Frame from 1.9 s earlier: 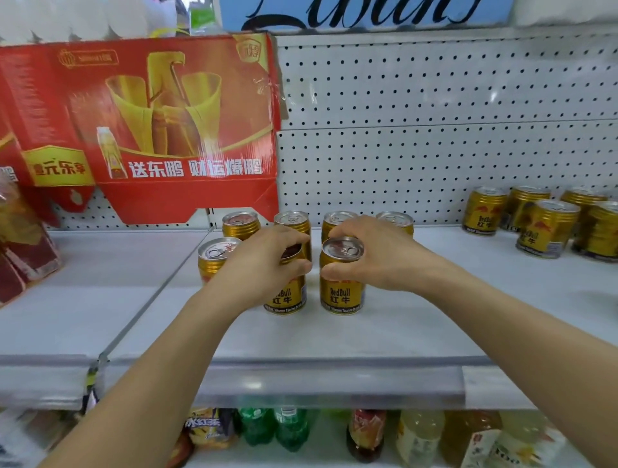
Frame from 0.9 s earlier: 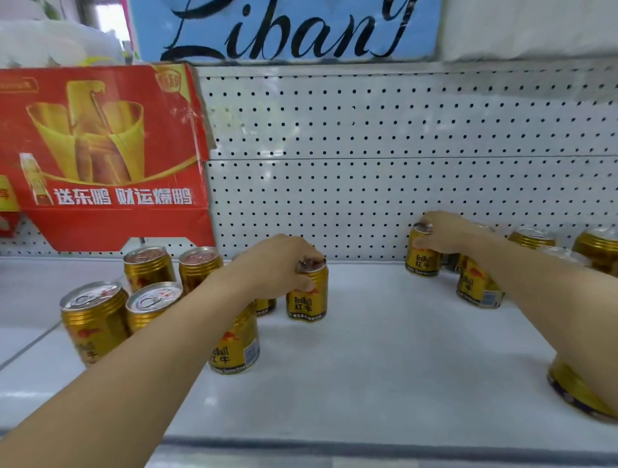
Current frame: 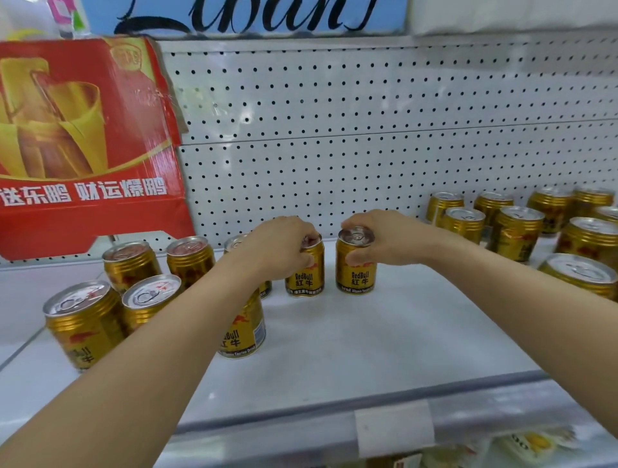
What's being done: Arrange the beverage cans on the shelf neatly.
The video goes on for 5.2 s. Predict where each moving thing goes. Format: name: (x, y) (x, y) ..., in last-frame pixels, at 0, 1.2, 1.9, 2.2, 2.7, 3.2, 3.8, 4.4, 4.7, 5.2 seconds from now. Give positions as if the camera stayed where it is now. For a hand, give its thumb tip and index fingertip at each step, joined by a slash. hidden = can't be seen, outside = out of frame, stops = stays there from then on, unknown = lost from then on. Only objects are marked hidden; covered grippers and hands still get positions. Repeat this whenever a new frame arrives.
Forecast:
gold Red Bull can: (304, 267) (307, 252) stops
gold Red Bull can: (464, 228) (416, 260) (415, 253) stops
gold Red Bull can: (579, 282) (579, 282) outside (577, 311) (351, 315) (315, 315) (313, 314) (312, 310) (313, 309) (307, 291)
gold Red Bull can: hidden hidden outside outside (422, 313) (398, 308) (382, 304) (377, 304) (377, 303) (408, 292)
left hand: (313, 254)/(319, 231) (365, 254)/(358, 240) outside/(586, 237) (568, 298)/(531, 247) (349, 315)/(356, 264) (330, 307)/(332, 258) (333, 305)/(327, 253) (331, 303)/(324, 251) (330, 303)/(327, 252) (463, 251)/(450, 212)
right hand: (344, 255)/(340, 222) (409, 252)/(384, 225) outside outside/(612, 248) (424, 316)/(396, 247) (385, 305)/(379, 254) (378, 305)/(361, 265) (367, 304)/(362, 262) (368, 301)/(361, 258) (531, 232)/(520, 205)

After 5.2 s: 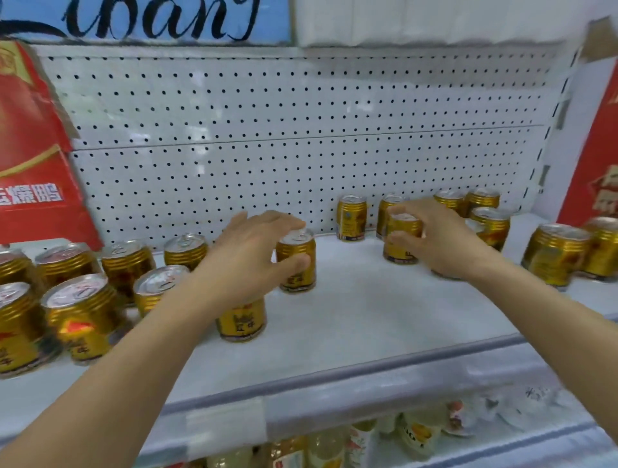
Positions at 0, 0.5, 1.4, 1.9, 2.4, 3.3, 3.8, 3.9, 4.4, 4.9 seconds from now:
gold Red Bull can: (403, 238) (399, 238) (360, 243) (389, 238) (406, 235) (420, 265) stops
gold Red Bull can: (459, 251) (459, 251) (459, 251) (464, 241) (429, 237) (463, 250) stops
gold Red Bull can: (351, 217) (351, 217) (351, 217) (351, 217) (351, 217) (353, 217) (374, 176) (380, 165) (340, 261) (317, 296)
gold Red Bull can: (389, 215) (389, 215) (389, 215) (389, 215) (389, 215) (393, 217) (408, 195) (420, 182) (423, 248) (390, 291)
left hand: (309, 251)/(307, 215) (307, 252)/(313, 221) (305, 250)/(309, 219) (363, 243)/(352, 229) (360, 243)/(353, 228) (368, 211)/(351, 188) (391, 162)/(375, 147) (402, 147)/(384, 135) (365, 244)/(346, 212) (328, 290)/(338, 250)
right hand: (392, 232)/(387, 207) (396, 230)/(380, 210) (357, 236)/(346, 213) (441, 236)/(427, 214) (395, 238)/(372, 216) (385, 207)/(381, 185) (404, 182)/(400, 161) (417, 167)/(413, 146) (418, 227)/(401, 202) (381, 282)/(362, 243)

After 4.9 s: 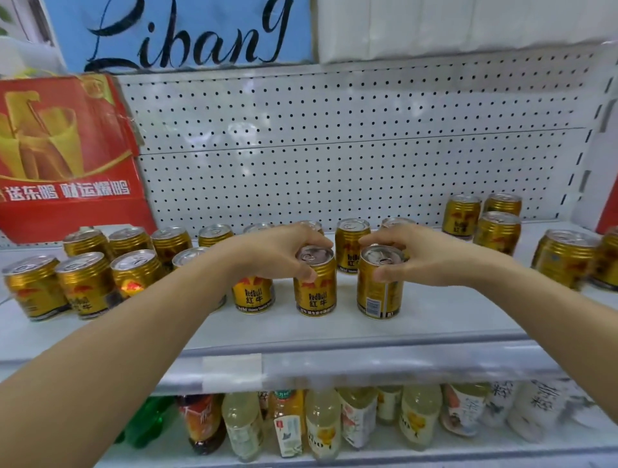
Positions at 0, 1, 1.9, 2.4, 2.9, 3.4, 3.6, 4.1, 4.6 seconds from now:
gold Red Bull can: (396, 228) (396, 228) (396, 228) (396, 228) (441, 239) (423, 243) (419, 244) (409, 240) (409, 240)
gold Red Bull can: (315, 281) (308, 280) (299, 273) (294, 269) stops
gold Red Bull can: (380, 282) (366, 278) (363, 279) (363, 279) (363, 279) (363, 279) (363, 279) (363, 279) (367, 277)
gold Red Bull can: (497, 235) (497, 235) (497, 235) (497, 235) (483, 242) (448, 244) (451, 243) (449, 235) (449, 235)
gold Red Bull can: (565, 259) (565, 259) (565, 259) (565, 259) (565, 259) (565, 259) (565, 259) (565, 266) (450, 271)
left hand: (320, 274)/(335, 242) (318, 269)/(326, 235) (361, 273)/(351, 233) (427, 240)/(418, 215) (409, 245)/(413, 215) (416, 240)/(413, 212) (417, 240)/(412, 216) (412, 260)/(404, 233) (386, 262)/(385, 229)
right hand: (367, 270)/(357, 237) (358, 277)/(351, 237) (388, 279)/(387, 243) (532, 222)/(521, 193) (482, 236)/(466, 214) (447, 236)/(432, 213) (454, 232)/(438, 210) (545, 259)/(522, 230) (423, 263)/(417, 233)

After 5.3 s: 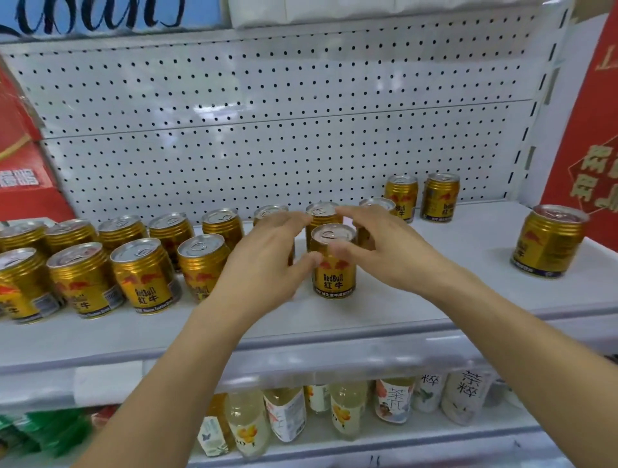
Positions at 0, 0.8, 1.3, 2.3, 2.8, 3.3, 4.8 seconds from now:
gold Red Bull can: (289, 264) (311, 257) stops
gold Red Bull can: (548, 240) (512, 243) (404, 254) (395, 254) stops
gold Red Bull can: (401, 197) (401, 197) (401, 197) (401, 198) (418, 215) (427, 223) (431, 219)
gold Red Bull can: (439, 197) (439, 197) (439, 197) (439, 198) (470, 213) (475, 222) (452, 255)
left hand: (321, 250)/(312, 206) (356, 249)/(353, 215) (353, 249)/(353, 214) (415, 192)/(406, 168) (441, 206)/(423, 190) (454, 212)/(432, 194) (390, 213)/(387, 194)
right hand: (326, 241)/(329, 205) (493, 245)/(513, 206) (411, 261)/(392, 211) (431, 190)/(428, 168) (460, 206)/(455, 185) (473, 208)/(463, 188) (420, 202)/(407, 191)

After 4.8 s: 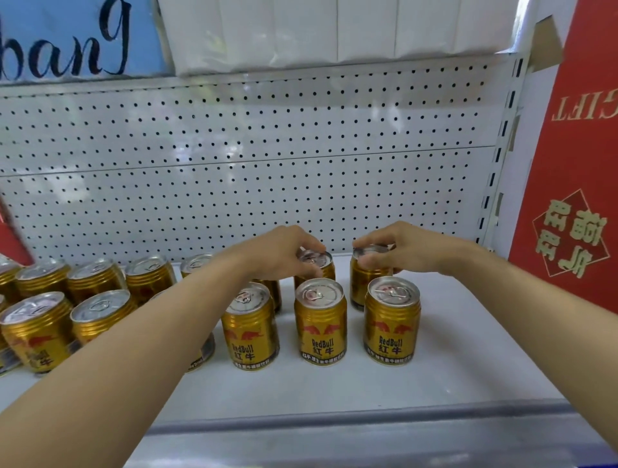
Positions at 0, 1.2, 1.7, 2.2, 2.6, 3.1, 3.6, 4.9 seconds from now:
gold Red Bull can: (39, 331) (39, 331) (39, 331) (39, 331) (39, 331) (39, 331) (39, 331) (15, 343)
gold Red Bull can: (104, 319) (104, 319) (104, 319) (104, 319) (104, 319) (116, 335) (121, 332) (128, 321)
gold Red Bull can: (193, 340) (193, 340) (193, 340) (158, 340) (166, 334) (167, 332) (180, 328) (224, 317)
gold Red Bull can: (250, 326) (250, 326) (250, 326) (251, 328) (251, 324) (262, 308) stops
left hand: (323, 270)/(327, 247) (332, 322)/(328, 271) (224, 300)/(225, 258) (184, 343)/(200, 282) (181, 329)/(197, 279) (103, 346)/(126, 292) (107, 335)/(123, 285) outside
right hand: (357, 259)/(350, 243) (371, 315)/(363, 270) (345, 299)/(345, 260) (223, 335)/(221, 280) (223, 333)/(227, 285) (147, 344)/(153, 286) (153, 340)/(152, 288) (7, 333)/(24, 295)

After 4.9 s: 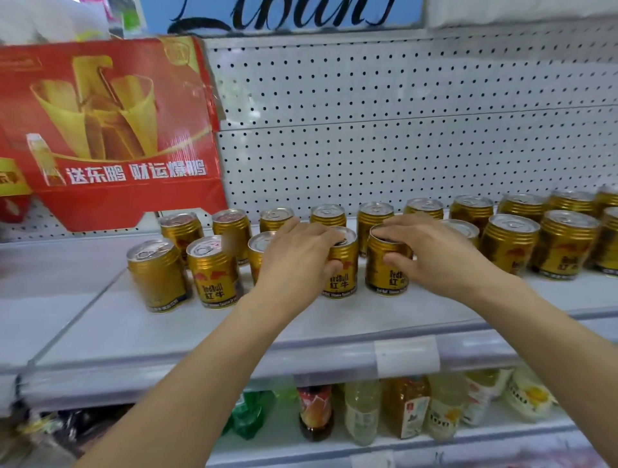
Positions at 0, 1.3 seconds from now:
gold Red Bull can: (338, 262) (332, 251)
left hand: (346, 253)/(348, 219) (194, 241)/(191, 204)
right hand: (383, 253)/(371, 224) (243, 269)/(247, 223)

